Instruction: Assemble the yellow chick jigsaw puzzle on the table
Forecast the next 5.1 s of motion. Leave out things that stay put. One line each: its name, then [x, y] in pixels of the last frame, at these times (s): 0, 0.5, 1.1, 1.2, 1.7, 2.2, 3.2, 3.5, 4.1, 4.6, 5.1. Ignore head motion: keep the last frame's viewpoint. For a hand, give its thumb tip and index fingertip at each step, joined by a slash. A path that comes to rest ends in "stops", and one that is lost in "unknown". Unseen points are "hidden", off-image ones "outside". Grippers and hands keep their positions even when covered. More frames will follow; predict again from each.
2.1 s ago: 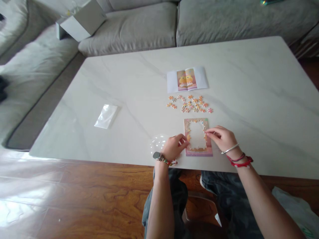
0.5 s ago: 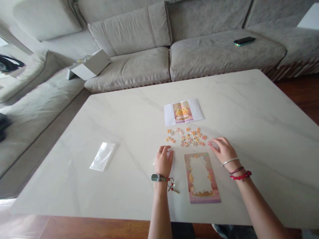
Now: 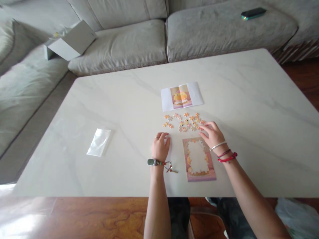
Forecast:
pale cream jigsaw piece: [194, 128] [194, 131] [198, 129] [205, 130] [208, 130] [207, 129] [205, 131] [205, 131] [205, 132] [203, 135] [202, 135]
right hand: [201, 134]/[199, 128] [197, 134]/[194, 130] [202, 133]/[198, 130] [206, 133]/[203, 128] [209, 132]/[208, 128] [211, 129]/[211, 128] [207, 135]/[207, 133] [207, 136]/[207, 134] [207, 135]/[207, 135] [205, 137]/[204, 136] [205, 138]/[202, 135]

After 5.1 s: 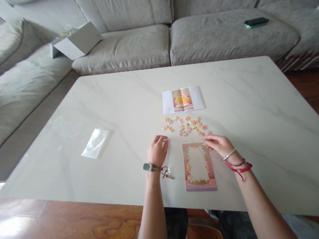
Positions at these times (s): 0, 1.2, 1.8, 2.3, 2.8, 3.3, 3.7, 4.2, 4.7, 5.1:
pale cream jigsaw piece: [203, 139] [191, 147] [189, 145] [189, 148] stops
left hand: [167, 142]/[168, 139] [178, 146]/[179, 142] [183, 150]/[187, 146] [185, 152]/[186, 146] [185, 150]/[188, 146] [184, 152]/[191, 150] [184, 157]/[192, 151] [177, 146]/[186, 141] [166, 135]/[168, 130] [172, 135]/[173, 130]
right hand: [206, 143]/[203, 140] [193, 150]/[191, 148] [194, 149]/[191, 145] [191, 152]/[191, 149] [191, 152]/[190, 150] [195, 153]/[189, 151] [195, 156]/[190, 154] [223, 137]/[214, 134] [217, 137]/[213, 131] [213, 135]/[211, 128]

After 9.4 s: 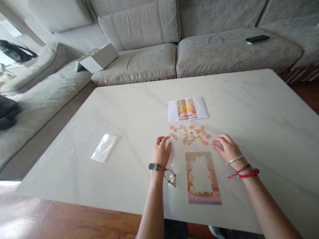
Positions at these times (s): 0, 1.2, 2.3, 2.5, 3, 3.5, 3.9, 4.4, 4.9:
pink jigsaw piece: [213, 143] [201, 155] [208, 147] [213, 143] [207, 140] [209, 141] [211, 142] stops
left hand: [170, 144]/[170, 138] [170, 143]/[170, 138] [170, 143]/[170, 138] [171, 143]/[171, 137] [169, 142]/[169, 137] [169, 141]/[170, 136] [165, 141]/[165, 136] stops
right hand: [214, 145]/[213, 142] [204, 155]/[203, 154] [209, 150]/[210, 150] [216, 145]/[215, 145] [209, 139]/[205, 138] [185, 128]/[184, 126] [184, 130]/[184, 126] [192, 129]/[190, 126] [175, 132]/[176, 130]

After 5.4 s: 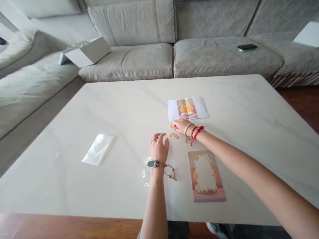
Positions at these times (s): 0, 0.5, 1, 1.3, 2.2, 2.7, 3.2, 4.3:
blue patterned jigsaw piece: [174, 127] [192, 143] [207, 153] [207, 154] stops
left hand: [166, 140]/[166, 135] [193, 147]/[192, 144] [204, 153]/[205, 153] [205, 152]/[206, 153] [202, 157]/[205, 154] [204, 157]/[205, 155] [204, 158]/[206, 155] [201, 158]/[206, 158]
right hand: [177, 129]/[174, 128] [196, 146]/[191, 139] [210, 158]/[209, 157] [210, 158]/[205, 152] [209, 157]/[205, 155] [209, 157]/[205, 154] [210, 158]/[207, 159] [213, 159]/[206, 158]

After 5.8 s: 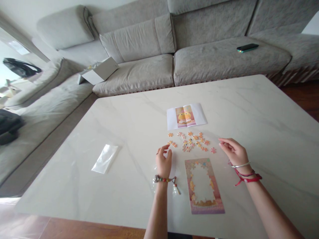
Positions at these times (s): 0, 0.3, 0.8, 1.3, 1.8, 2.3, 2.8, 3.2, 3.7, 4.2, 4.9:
yellow-orange jigsaw piece: [170, 143] [170, 143] [170, 143] [170, 143] [170, 143] [170, 143] [170, 143] [171, 143] [175, 146] [194, 156] [181, 155]
left hand: [170, 151]/[170, 147] [170, 151]/[169, 147] [169, 151]/[169, 146] [167, 150]/[166, 146] [168, 150]/[167, 146] [167, 150]/[166, 145] [169, 147]/[167, 143] [169, 146]/[170, 145] [176, 148]/[175, 148] [191, 156]/[192, 157] [176, 154]/[178, 155]
right hand: [221, 146]/[219, 141] [222, 146]/[219, 141] [222, 146]/[219, 141] [221, 146]/[219, 142] [222, 146]/[219, 142] [222, 145]/[219, 141] [222, 146]/[219, 141] [221, 146]/[218, 142] [221, 146]/[218, 142] [209, 156]/[204, 151] [211, 154]/[206, 150]

